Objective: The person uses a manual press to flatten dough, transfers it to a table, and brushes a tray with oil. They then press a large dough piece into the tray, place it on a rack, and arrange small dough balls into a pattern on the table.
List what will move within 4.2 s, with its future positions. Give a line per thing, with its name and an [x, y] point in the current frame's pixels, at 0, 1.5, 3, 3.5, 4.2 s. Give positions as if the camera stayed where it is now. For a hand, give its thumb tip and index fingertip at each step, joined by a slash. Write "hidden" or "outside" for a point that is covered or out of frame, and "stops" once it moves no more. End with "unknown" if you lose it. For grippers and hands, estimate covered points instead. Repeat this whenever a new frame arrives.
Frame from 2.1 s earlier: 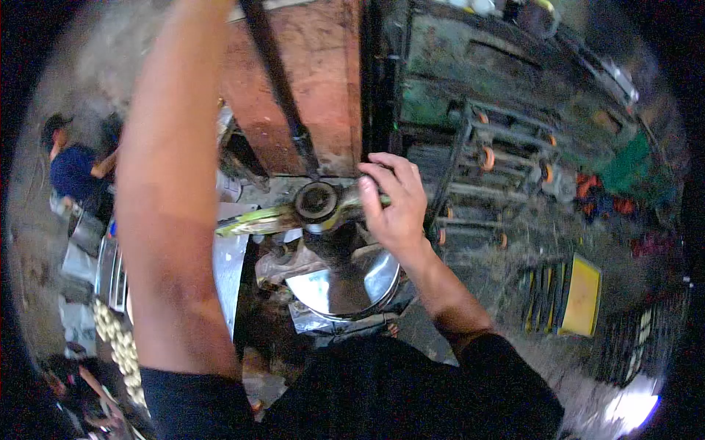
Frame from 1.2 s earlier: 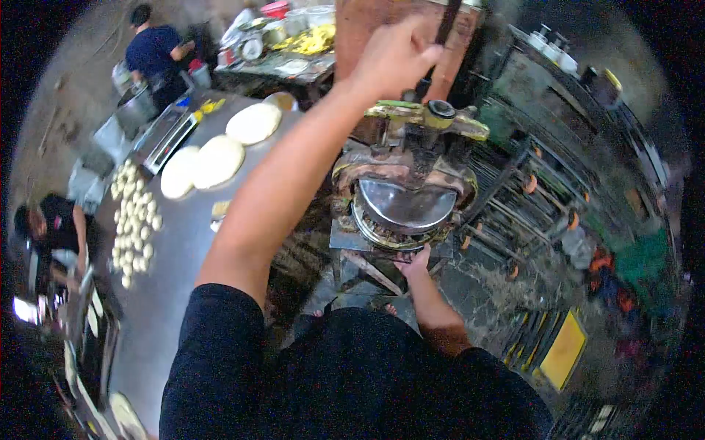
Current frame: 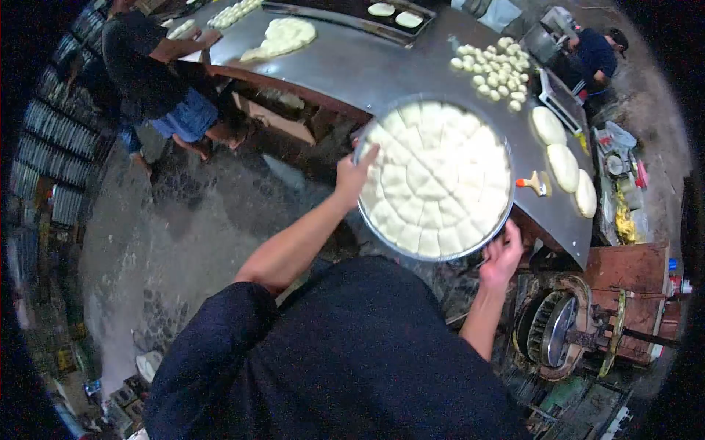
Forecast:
round metal pan with handle: [434, 178] [338, 71] [426, 60] [464, 133] [463, 140]
brush with orange-tipped handle: [534, 183] [534, 183] [534, 183] [534, 183] [595, 184]
segmented dough disc: [434, 179] hidden [353, 78] stops
left hand: [378, 150]/[377, 155] [301, 83]/[313, 79] [291, 213]/[294, 211] [398, 132]/[397, 135] [430, 120]/[421, 115]
right hand: [512, 219]/[507, 232] [336, 100]/[342, 98] [438, 96]/[436, 105] [498, 170]/[488, 179] [597, 180]/[597, 180]

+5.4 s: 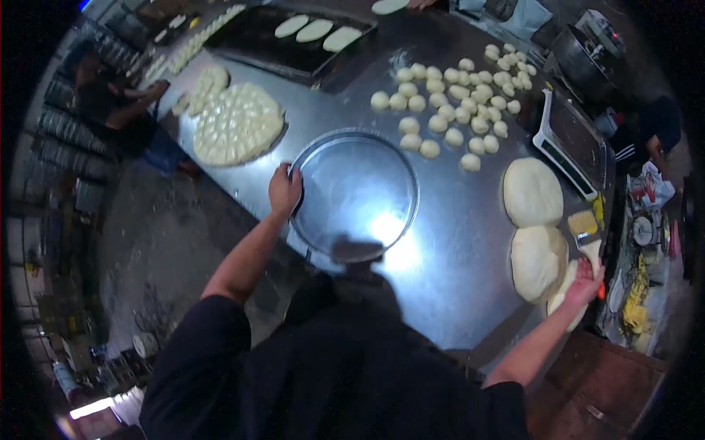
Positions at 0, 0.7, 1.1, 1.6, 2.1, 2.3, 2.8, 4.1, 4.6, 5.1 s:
round metal pan with handle: [352, 196] [346, 196] [349, 197] [349, 203] [313, 176] stops
brush with orange-tipped handle: [589, 244] [374, 153] [319, 229] [381, 211] [493, 346] [505, 349] [503, 343] stops
large dough round: [539, 263] [539, 263] [539, 263] [539, 263] [539, 263] [539, 263] [546, 253] [415, 401] [402, 263] [413, 246]
left hand: [297, 168]/[290, 166] [296, 171]/[295, 165] [298, 167]/[296, 165] [300, 172]/[296, 163] [263, 153]/[260, 147] [241, 176]/[237, 172] [242, 302]/[238, 303] [326, 353]/[405, 320] [380, 276]/[387, 253] [412, 246]/[413, 213]
right hand: [602, 266]/[596, 256] [368, 143]/[376, 149] [301, 222]/[305, 219] [354, 227]/[367, 209] [480, 355]/[489, 353] [490, 349]/[511, 338] [559, 266]/[559, 261] outside/[539, 408] [435, 242]/[454, 221] [429, 246]/[453, 224]

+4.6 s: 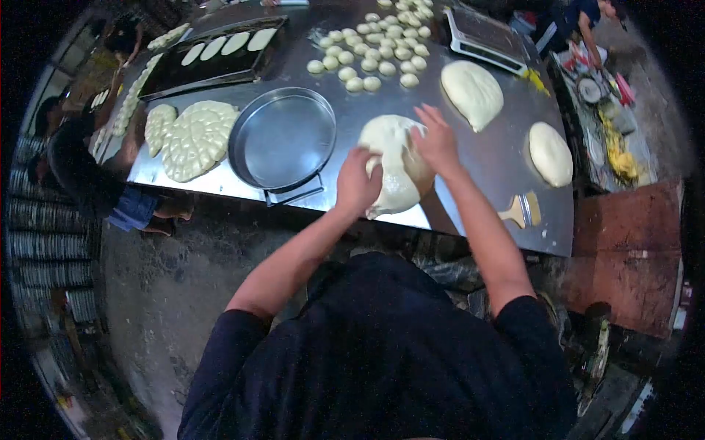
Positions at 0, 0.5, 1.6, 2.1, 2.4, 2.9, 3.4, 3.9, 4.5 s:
round metal pan with handle: [282, 140] [282, 140] [282, 140] [282, 140] [282, 140] [282, 140] [282, 140] [282, 140] [287, 156]
large dough round: [394, 164] [396, 158] [416, 214] [363, 233] [310, 206] [282, 141] [281, 145] [286, 155] [287, 156]
left hand: [382, 170]/[378, 152] [395, 153]/[383, 126] [443, 304]/[458, 269] [276, 185]/[325, 197] [204, 162]/[248, 164] [206, 141]/[214, 141] [281, 175]/[271, 154] [276, 139]/[270, 119] [281, 178]/[278, 156]
right hand: [411, 130]/[417, 110] [409, 147]/[419, 121] [440, 231]/[424, 222] [404, 250]/[389, 226] [357, 173]/[342, 146] [263, 159]/[253, 140] [287, 133]/[282, 120] [286, 139]/[286, 116] [331, 163]/[359, 140]

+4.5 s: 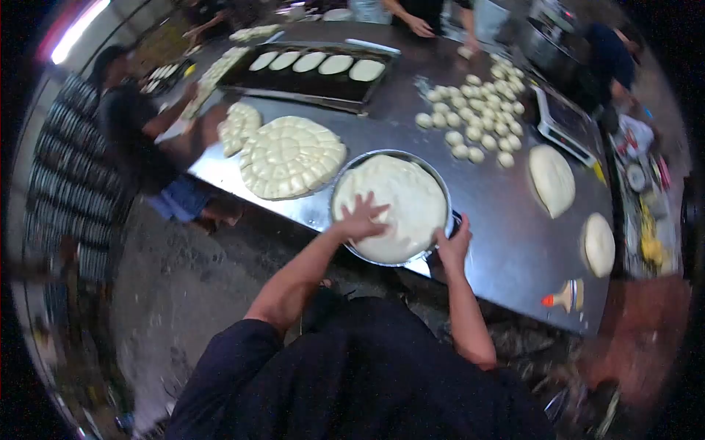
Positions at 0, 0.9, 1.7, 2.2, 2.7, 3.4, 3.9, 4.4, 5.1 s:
round metal pan with handle: [391, 208] [440, 366] [521, 414] [526, 409] stops
large dough round: [391, 208] [440, 363] hidden hidden hidden hidden hidden hidden hidden
yellow-green press crossbar handle: hidden outside [598, 433] [592, 432] [594, 424] [596, 413] [596, 413] [591, 419] [591, 423]
left hand: [390, 233]/[384, 206] [420, 330]/[413, 320] [596, 428]/[614, 406] [601, 415]/[610, 404] unknown
right hand: [438, 230]/[466, 213] [451, 404]/[445, 405] [509, 416]/[500, 414] unknown

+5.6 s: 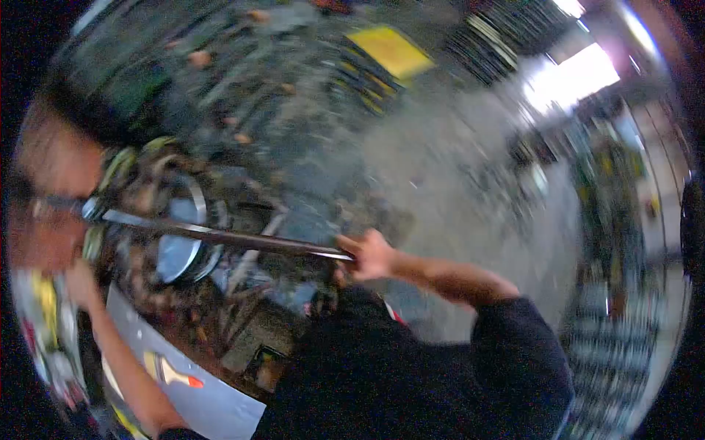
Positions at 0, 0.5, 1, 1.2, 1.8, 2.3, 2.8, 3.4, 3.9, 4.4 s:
round metal pan with handle: [210, 240] [210, 240] [210, 240] [210, 240] [210, 240] [210, 240] [208, 238] [281, 285] outside outside
large dough round: hidden hidden hidden hidden hidden hidden hidden [273, 274] [339, 430] hidden
long dark metal press lever: [226, 236] [223, 221] hidden hidden hidden [26, 188] stops
yellow-green press crossbar handle: [101, 207] [89, 217] [89, 217] [89, 217] [85, 217] [83, 217] [83, 217] [83, 217] [83, 217] hidden
left hand: [82, 253]/[83, 263] [68, 246]/[62, 246] unknown
right hand: [350, 270]/[346, 248] [349, 279]/[360, 257] unknown

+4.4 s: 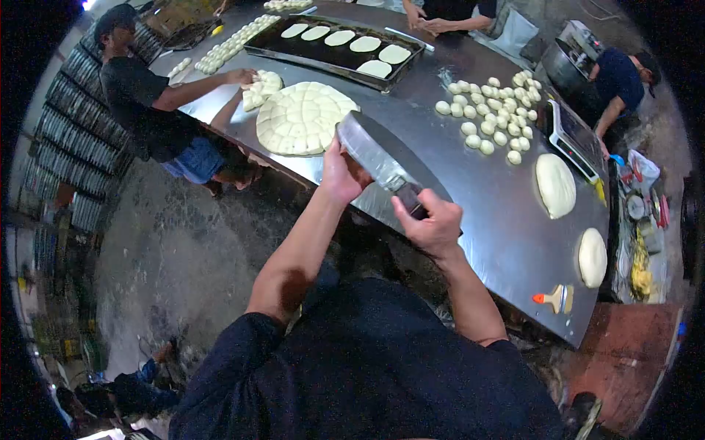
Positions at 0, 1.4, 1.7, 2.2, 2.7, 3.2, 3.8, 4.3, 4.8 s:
round metal pan with handle: [391, 165] [432, 110] [499, 152] [495, 232] [482, 221] [479, 223] [487, 220] stops
brush with orange-tipped handle: [555, 298] [555, 298] [555, 298] [555, 298] [560, 300] [565, 285] [465, 191] [477, 250] [561, 279]
large dough round: hidden [386, 175] [393, 163] stops
left hand: [340, 131]/[368, 129] [357, 153]/[344, 154] [375, 191]/[365, 167] [375, 185]/[369, 167] [454, 189]/[450, 174] [452, 181]/[450, 173] [452, 181]/[448, 175] [453, 181]/[448, 178] [455, 187]/[451, 180]
right hand: [396, 199]/[418, 210] [446, 156]/[461, 168] [518, 198]/[509, 205] [498, 290]/[485, 287] [547, 304]/[552, 295] [569, 276]/[571, 277] [478, 177]/[476, 179] [477, 254]/[478, 249] [561, 282]/[571, 266]

